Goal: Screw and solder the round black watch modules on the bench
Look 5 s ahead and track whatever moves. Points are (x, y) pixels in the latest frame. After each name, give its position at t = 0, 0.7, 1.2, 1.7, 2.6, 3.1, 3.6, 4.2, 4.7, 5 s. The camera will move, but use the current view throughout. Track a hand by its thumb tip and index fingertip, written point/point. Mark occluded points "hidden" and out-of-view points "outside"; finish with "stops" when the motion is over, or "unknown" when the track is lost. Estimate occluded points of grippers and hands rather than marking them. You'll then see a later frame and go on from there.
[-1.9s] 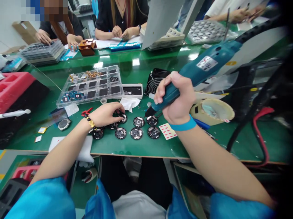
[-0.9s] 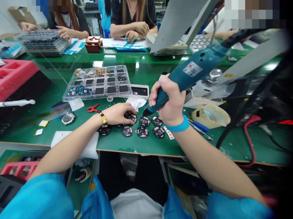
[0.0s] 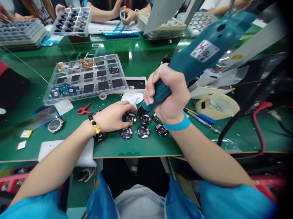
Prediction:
teal electric screwdriver: (192, 64) (185, 68) (182, 69) (182, 69) (182, 72) (207, 59) (201, 58) (188, 65) (184, 69) (175, 77)
left hand: (130, 123)/(136, 114) (133, 124)/(135, 116) (133, 124)/(135, 116) (133, 124)/(135, 116) (133, 124)/(135, 116) (137, 117)/(135, 118) (135, 120)/(132, 121) (134, 123)/(132, 123) stops
right hand: (165, 56)/(159, 85) (153, 67)/(155, 91) (151, 68)/(152, 90) (155, 65)/(152, 90) (148, 68)/(157, 96) (177, 52)/(171, 78) (202, 29)/(164, 79) (174, 53)/(156, 91) (163, 67)/(156, 100) (146, 86)/(147, 103)

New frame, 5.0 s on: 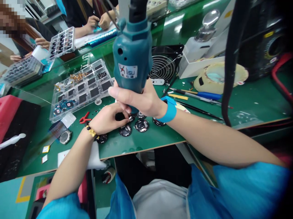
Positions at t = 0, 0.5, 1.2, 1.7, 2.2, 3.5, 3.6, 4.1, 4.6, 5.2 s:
teal electric screwdriver: (132, 70) (137, 62) (168, 35) (169, 37) (149, 51) (143, 58) (140, 58) (147, 50) (159, 45) (150, 50)
left hand: (129, 120)/(128, 120) (129, 119)/(129, 120) (130, 112)/(127, 113) (125, 113)/(123, 114) (127, 118)/(127, 120) (126, 120)/(126, 122) (126, 120)/(126, 122) (125, 118)/(126, 119) (129, 114)/(127, 115) (127, 122)/(125, 124)
right hand: (104, 88)/(123, 100) (109, 77)/(128, 100) (146, 18)/(142, 69) (157, 6)/(146, 60) (124, 47)/(132, 82) (116, 60)/(129, 86) (112, 62)/(128, 89) (121, 45)/(134, 86) (142, 25)/(139, 66) (127, 46)/(133, 81)

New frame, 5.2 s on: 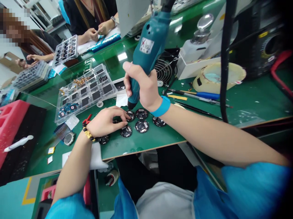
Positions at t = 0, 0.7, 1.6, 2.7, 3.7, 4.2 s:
teal electric screwdriver: (145, 57) (141, 61) (133, 65) (212, 11) (265, 134) (267, 132)
left hand: (127, 123)/(126, 125) (127, 123)/(125, 126) (127, 123)/(126, 125) (124, 113)/(122, 112) (125, 111)/(122, 112) (118, 107)/(120, 110)
right hand: (123, 55)/(131, 85) (118, 62)/(130, 88) (105, 70)/(123, 92) unknown

